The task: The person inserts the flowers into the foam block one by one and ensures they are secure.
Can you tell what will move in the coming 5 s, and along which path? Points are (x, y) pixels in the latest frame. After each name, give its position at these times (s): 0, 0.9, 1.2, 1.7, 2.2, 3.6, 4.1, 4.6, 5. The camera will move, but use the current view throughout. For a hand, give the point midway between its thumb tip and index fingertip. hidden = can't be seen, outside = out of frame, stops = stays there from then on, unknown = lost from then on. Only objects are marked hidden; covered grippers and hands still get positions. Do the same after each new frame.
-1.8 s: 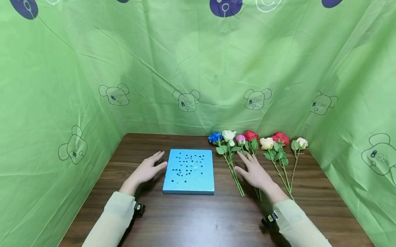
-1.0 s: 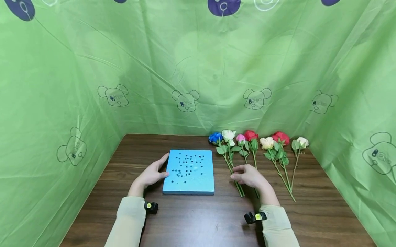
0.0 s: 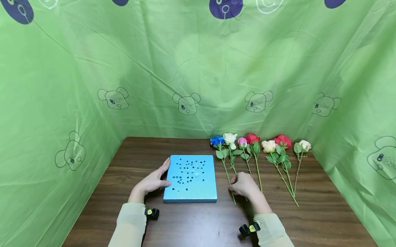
blue rose: (223, 160) (216, 142) (213, 131) (200, 121) (191, 118) (178, 125) (183, 123) (184, 123) (180, 123)
right hand: (231, 188) (220, 177) (212, 172) (194, 162) (182, 150) (179, 152) (180, 153) stops

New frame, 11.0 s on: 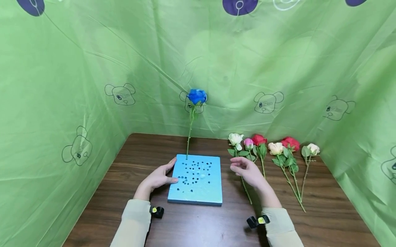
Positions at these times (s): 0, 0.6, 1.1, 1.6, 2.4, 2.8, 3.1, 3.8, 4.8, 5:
right hand: (231, 165) (245, 181) (245, 182) (243, 182) (243, 183) (243, 184) (243, 186) (244, 186) (243, 182) (242, 181)

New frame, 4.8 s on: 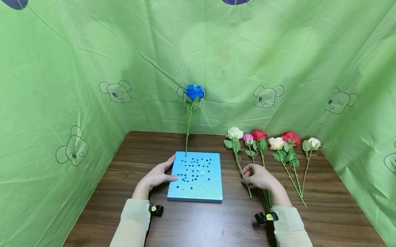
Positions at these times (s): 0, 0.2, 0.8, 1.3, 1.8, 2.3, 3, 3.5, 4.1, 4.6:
large white rose: (236, 153) (233, 152) (226, 145) (227, 130) (229, 124) (228, 126) (234, 127) (227, 123) (229, 139) (227, 136)
right hand: (243, 179) (242, 178) (238, 173) (234, 166) (225, 162) (221, 164) (220, 166) (206, 157) (200, 153) (199, 154)

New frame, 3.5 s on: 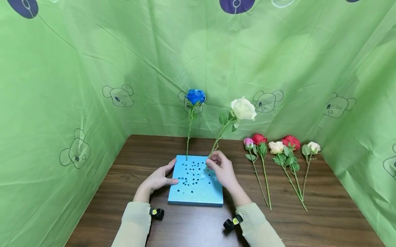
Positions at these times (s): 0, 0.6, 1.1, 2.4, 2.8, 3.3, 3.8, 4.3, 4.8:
large white rose: (228, 126) (229, 142) (228, 139) (204, 137) (205, 133) (205, 135) (219, 126) (209, 129) (207, 125)
right hand: (207, 160) (201, 156) (200, 158) (196, 158) stops

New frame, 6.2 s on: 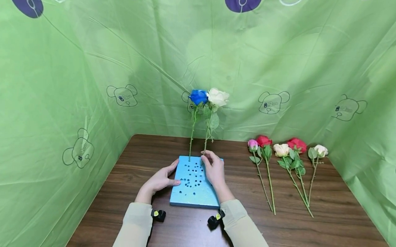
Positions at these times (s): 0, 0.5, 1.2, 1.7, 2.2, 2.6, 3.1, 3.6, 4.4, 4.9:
right hand: (201, 155) (199, 158) (200, 160) (198, 160) (200, 157) (201, 157) (201, 156) (202, 156) (204, 154) (215, 152)

